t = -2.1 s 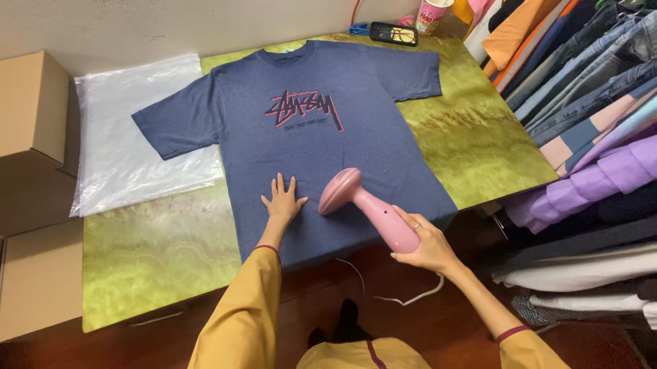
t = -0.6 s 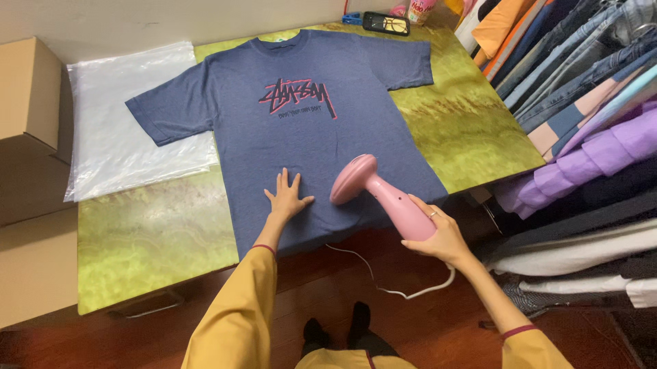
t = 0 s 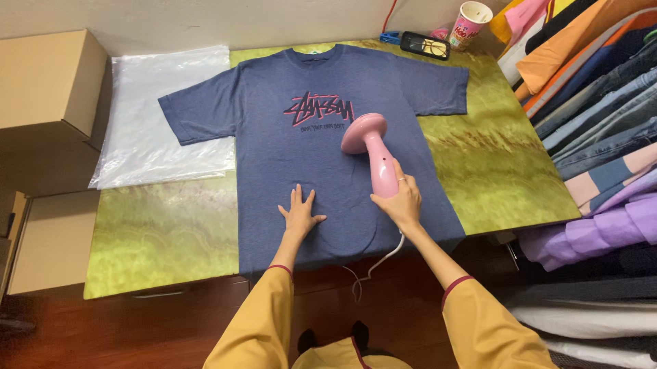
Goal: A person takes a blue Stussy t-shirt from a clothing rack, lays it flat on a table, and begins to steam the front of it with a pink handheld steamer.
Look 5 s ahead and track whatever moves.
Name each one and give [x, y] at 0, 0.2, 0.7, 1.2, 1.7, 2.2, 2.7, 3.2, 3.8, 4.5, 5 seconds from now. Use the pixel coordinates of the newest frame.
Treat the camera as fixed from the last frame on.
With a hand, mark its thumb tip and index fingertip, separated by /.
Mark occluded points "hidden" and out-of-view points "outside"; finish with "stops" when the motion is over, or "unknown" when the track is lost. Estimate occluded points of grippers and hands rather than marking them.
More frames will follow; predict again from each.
pink handheld steamer: [377, 152] [381, 169] [393, 197] [404, 217] [411, 229] [412, 230] [423, 242] [340, 191] [339, 236] [308, 269] [303, 274]
left hand: [324, 219]/[313, 192] [324, 219]/[313, 192] [323, 218]/[312, 191] [324, 217]/[312, 191] [346, 212]/[349, 198] [345, 216]/[343, 200] [327, 214]/[326, 198] [360, 203]/[342, 208] [359, 256]/[345, 242] [323, 317]/[282, 291] [322, 321]/[281, 300]
right hand: [373, 198]/[396, 160] [381, 219]/[402, 178] [395, 249]/[415, 203] [412, 273]/[428, 222] [424, 288]/[437, 235] [427, 289]/[439, 236] [452, 294]/[450, 237] [342, 239]/[362, 196] [326, 211]/[320, 212] [374, 239]/[377, 220] [398, 232]/[403, 213]

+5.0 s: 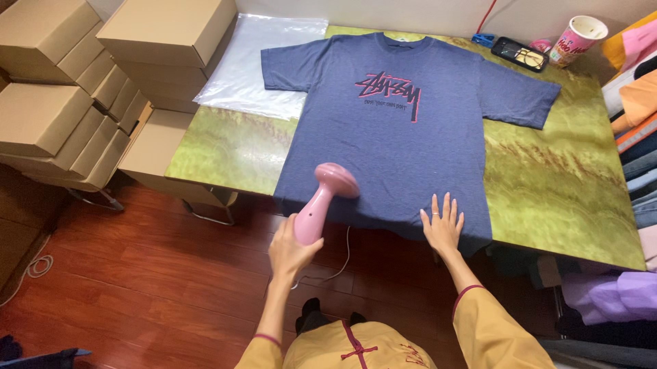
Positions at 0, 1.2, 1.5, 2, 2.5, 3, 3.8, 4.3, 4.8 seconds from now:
pink handheld steamer: [320, 201] [346, 146] [344, 132] [336, 97] [336, 82] [310, 100] [340, 75] [343, 48] [341, 32]
left hand: [322, 243]/[296, 216] [351, 179]/[324, 159] [348, 165]/[322, 145] [342, 126]/[317, 110] [340, 109]/[316, 92] [312, 130]/[291, 112] [347, 103]/[323, 91] [352, 74]/[329, 64] [351, 56]/[327, 48]
right hand: [422, 212]/[434, 198] [404, 200]/[414, 181] [399, 167]/[411, 154] [393, 159]/[400, 143] [392, 138]/[396, 123] [383, 141]/[396, 123] [388, 101]/[395, 86] [390, 96]/[395, 83] [390, 95]/[396, 81]

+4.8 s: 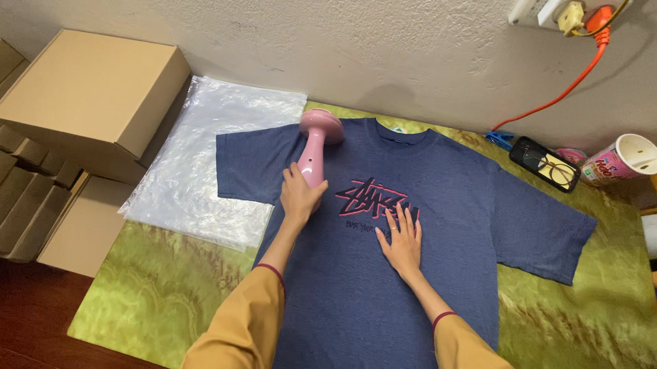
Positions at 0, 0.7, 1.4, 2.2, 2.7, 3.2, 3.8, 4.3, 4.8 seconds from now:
pink handheld steamer: [314, 149] [302, 171] [268, 266] [253, 284] [247, 308] outside outside outside outside
left hand: [326, 184]/[296, 166] [312, 209]/[281, 182] [274, 321]/[244, 280] [255, 338]/[230, 295] [247, 366]/[223, 320] outside outside outside outside
right hand: [377, 231]/[386, 211] [386, 246]/[391, 224] [347, 296]/[361, 270] [349, 339]/[368, 311] [395, 363]/[413, 340] outside/[435, 365] outside outside outside

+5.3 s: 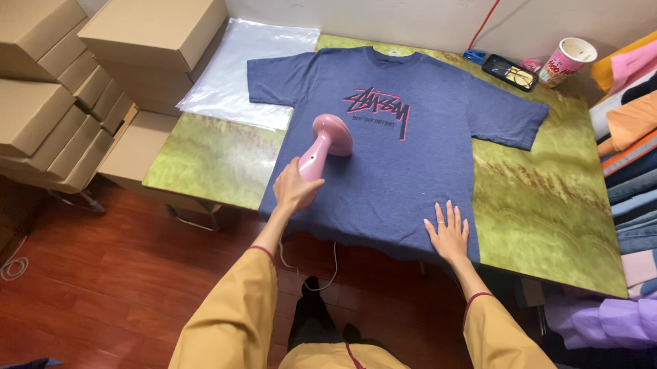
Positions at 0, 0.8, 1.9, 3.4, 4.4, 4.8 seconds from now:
pink handheld steamer: [319, 149] [262, 212] [278, 207] [230, 197] [348, 145] [349, 128]
left hand: [326, 185]/[300, 160] [261, 255]/[238, 222] [267, 247]/[256, 209] [246, 226]/[215, 212] [323, 156]/[332, 159] [304, 164]/[299, 149]
right hand: [427, 223]/[437, 206] [428, 222]/[439, 206] [428, 222]/[438, 205] [372, 222]/[379, 205] [341, 156]/[363, 151] [341, 138]/[362, 137]

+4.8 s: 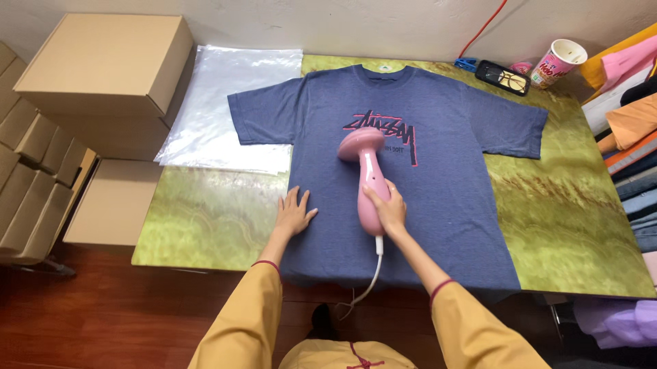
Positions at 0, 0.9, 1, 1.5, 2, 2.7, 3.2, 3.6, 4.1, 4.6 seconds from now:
pink handheld steamer: [370, 172] [416, 185] [425, 178] [458, 177] [489, 210] [512, 248] [530, 278] [541, 308] [540, 314] [459, 283]
left hand: [317, 210]/[307, 193] [330, 174]/[320, 162] [335, 173]/[325, 159] unknown
right hand: [365, 187]/[383, 178] [412, 204]/[421, 204] [421, 196]/[430, 198] [456, 196]/[462, 198] [488, 228]/[495, 229] [515, 272]/[520, 264] [547, 304]/[546, 288] [565, 339]/[555, 312] [565, 344]/[552, 313] [477, 308]/[471, 279]

